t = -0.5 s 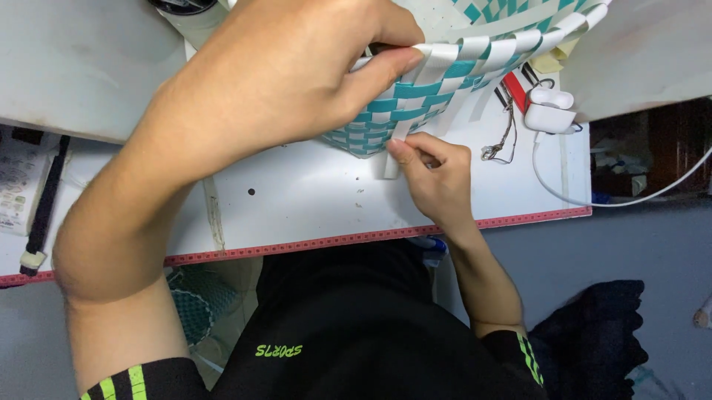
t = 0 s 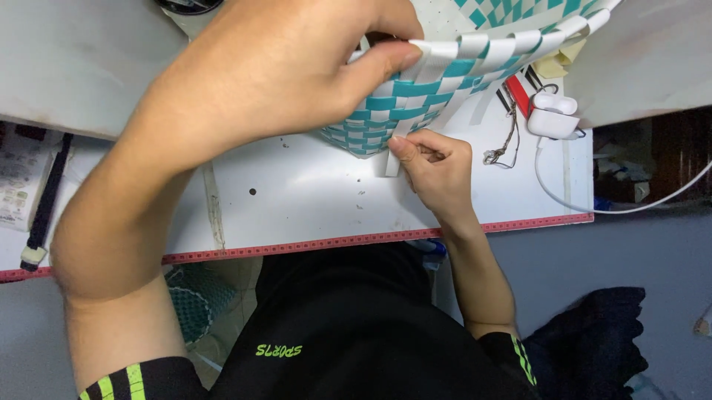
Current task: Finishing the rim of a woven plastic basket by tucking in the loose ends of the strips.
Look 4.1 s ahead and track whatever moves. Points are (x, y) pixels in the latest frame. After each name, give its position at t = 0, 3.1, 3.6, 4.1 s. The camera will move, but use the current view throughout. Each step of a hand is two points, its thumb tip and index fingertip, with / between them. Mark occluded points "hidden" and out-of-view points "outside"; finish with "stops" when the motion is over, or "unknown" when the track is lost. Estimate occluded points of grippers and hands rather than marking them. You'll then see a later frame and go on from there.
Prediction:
teal and white woven plastic basket: (436, 67) (406, 51) (405, 51) (435, 50)
right hand: (391, 138)/(395, 156) (392, 127)/(400, 155) (388, 129)/(411, 159) (388, 154)/(405, 171)

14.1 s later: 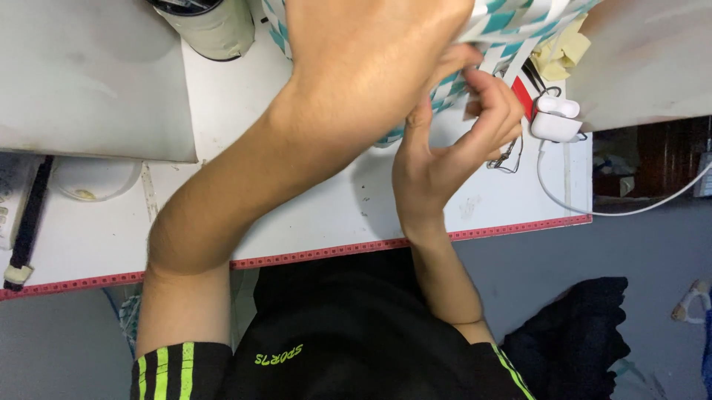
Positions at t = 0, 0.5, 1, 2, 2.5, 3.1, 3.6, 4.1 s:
teal and white woven plastic basket: (445, 50) (448, 46) (445, 44) (461, 48) (453, 49) (450, 45) (451, 43) (448, 39)
right hand: (427, 90)/(458, 78) (426, 93)/(459, 85) (419, 101)/(437, 90) (438, 157)/(445, 168) (465, 149)/(464, 150) (492, 72)/(481, 84) (479, 72)/(472, 74) (487, 59)/(475, 80)

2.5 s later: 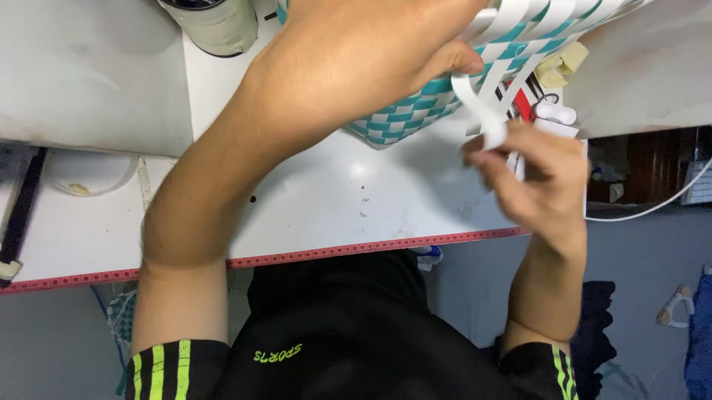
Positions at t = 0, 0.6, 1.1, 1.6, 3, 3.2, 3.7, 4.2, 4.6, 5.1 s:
teal and white woven plastic basket: (458, 53) (457, 49) (458, 47) (456, 43) (451, 45) (450, 48) (450, 43) stops
right hand: (467, 152)/(466, 153) (497, 77)/(485, 88) (484, 76)/(477, 78) (495, 64)/(481, 84) (476, 85)/(495, 85) (482, 79)/(499, 87) (487, 82)/(535, 108) (480, 79)/(542, 92) (493, 72)/(505, 64) (461, 66)/(498, 54)

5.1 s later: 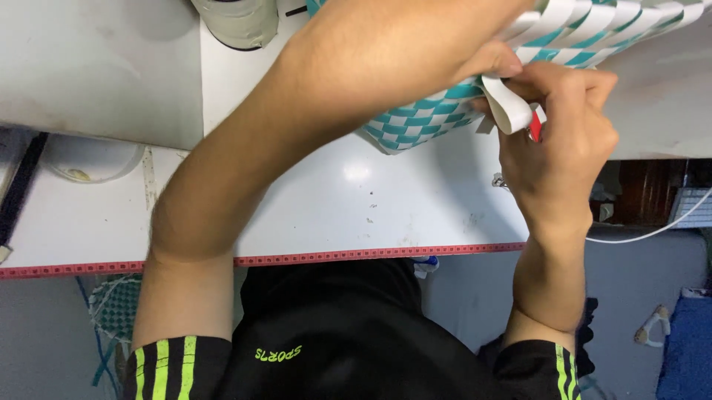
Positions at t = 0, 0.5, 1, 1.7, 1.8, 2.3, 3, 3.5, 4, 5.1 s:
left hand: (502, 61)/(483, 26) (504, 53)/(492, 26) (475, 54)/(484, 40) (501, 18)/(475, 36) (489, 30)/(477, 43) (483, 58)/(487, 45) (459, 41)/(471, 44) (475, 49)/(474, 45) (500, 83)/(480, 63) (496, 37)/(471, 45)
right hand: (488, 81)/(529, 72) (534, 102)/(491, 104) (531, 88)/(470, 85) (513, 117)/(506, 112) (521, 101)/(509, 105) (503, 93)/(506, 95) (497, 120)/(538, 110) (510, 89)/(538, 86) (506, 69)/(519, 80) (502, 84)/(508, 63)

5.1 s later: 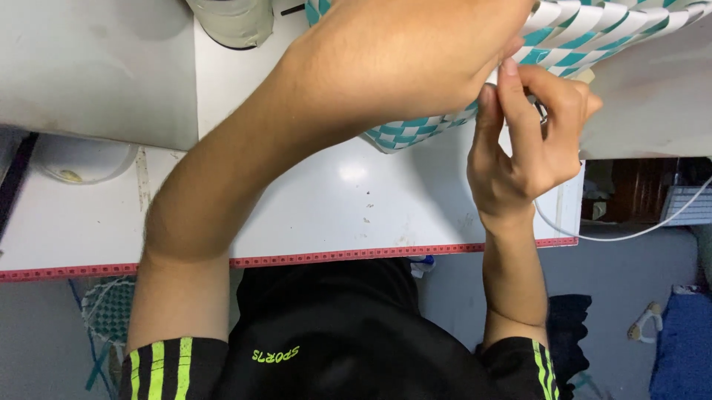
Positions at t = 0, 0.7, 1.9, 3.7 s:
left hand: (491, 36)/(467, 45) (463, 44)/(465, 45) unknown
right hand: (498, 83)/(504, 62) (493, 85)/(498, 81) (498, 71)/(498, 68) (470, 104)/(479, 112)

